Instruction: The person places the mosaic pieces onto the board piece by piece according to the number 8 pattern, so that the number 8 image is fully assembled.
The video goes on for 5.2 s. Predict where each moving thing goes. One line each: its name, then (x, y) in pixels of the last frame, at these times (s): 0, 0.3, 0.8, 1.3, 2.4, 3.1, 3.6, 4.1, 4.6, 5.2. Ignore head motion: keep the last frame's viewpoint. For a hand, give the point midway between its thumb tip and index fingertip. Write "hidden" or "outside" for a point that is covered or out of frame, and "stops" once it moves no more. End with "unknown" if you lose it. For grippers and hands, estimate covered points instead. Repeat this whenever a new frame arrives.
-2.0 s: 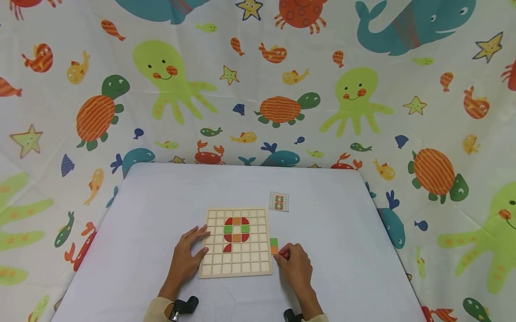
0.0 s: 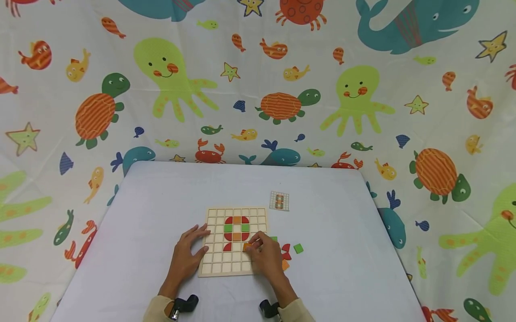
orange square tile: (247, 247) (238, 247) stops
red quarter-circle tile: (286, 248) (286, 248) (286, 248) (285, 246) (287, 248) (250, 244) (246, 244) stops
right hand: (243, 247) (233, 245) (233, 246) (271, 246) (280, 247) (243, 244) (239, 244) (239, 245) (257, 243) (298, 248)

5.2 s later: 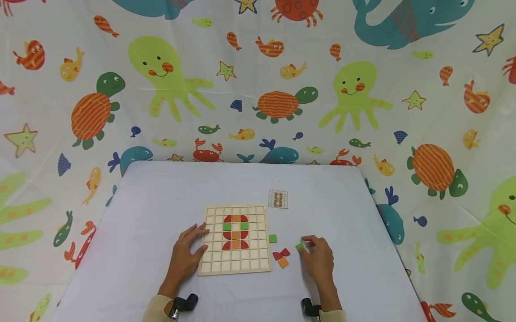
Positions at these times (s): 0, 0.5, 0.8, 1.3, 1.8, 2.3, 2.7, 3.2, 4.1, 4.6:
green square tile: (301, 247) (298, 247) (297, 247) (282, 246) (239, 256) (227, 256) (225, 255) (228, 255) (226, 259) (227, 255)
right hand: (297, 246) (296, 247) (293, 249) (276, 247) (236, 256) (222, 256) (220, 255) (224, 254) (222, 258) (221, 253)

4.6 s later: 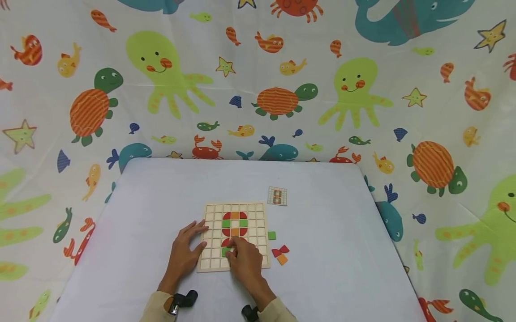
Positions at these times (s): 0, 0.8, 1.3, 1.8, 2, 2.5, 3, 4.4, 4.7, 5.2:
green square tile: (272, 235) (272, 235) (272, 235) (260, 242) (249, 249) (243, 250) stops
red quarter-circle tile: (284, 250) (284, 250) (284, 250) (284, 250) (284, 250) (284, 250) (284, 250) (263, 248) (240, 254) (226, 261)
right hand: (220, 251) (259, 235) (269, 236) (257, 241) (247, 247) (241, 248) (245, 248) (259, 248) (236, 256) (221, 261)

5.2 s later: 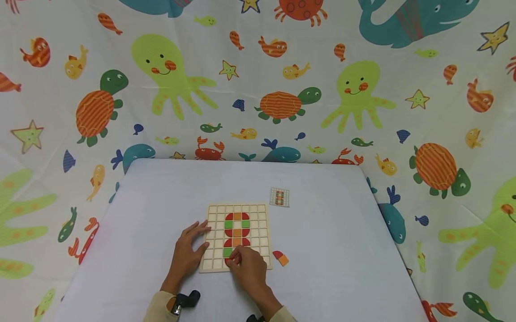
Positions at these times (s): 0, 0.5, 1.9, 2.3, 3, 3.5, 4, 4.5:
orange square tile: (283, 260) (283, 260) (281, 266) (282, 267) (255, 266) (240, 264) stops
right hand: (223, 261) (224, 261) (279, 265) (278, 267) (254, 266) (237, 263) (233, 262) (271, 253)

